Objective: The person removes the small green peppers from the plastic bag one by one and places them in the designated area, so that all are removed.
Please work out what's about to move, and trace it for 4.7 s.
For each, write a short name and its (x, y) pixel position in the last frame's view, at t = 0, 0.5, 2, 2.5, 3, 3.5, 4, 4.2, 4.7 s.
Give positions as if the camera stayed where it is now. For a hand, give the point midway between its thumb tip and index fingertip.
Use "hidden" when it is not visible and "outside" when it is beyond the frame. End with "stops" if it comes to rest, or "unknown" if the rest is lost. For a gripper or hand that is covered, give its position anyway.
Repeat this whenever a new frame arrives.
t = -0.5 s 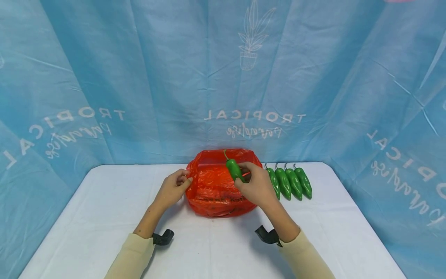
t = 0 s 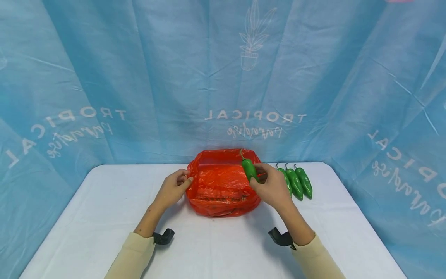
small green pepper: (250, 170) (263, 173) (297, 172) (302, 171) (309, 173) (314, 176) (314, 180) stops
right hand: (247, 172) (260, 175) (294, 171) (300, 169) (309, 171) (313, 175) (314, 181) stops

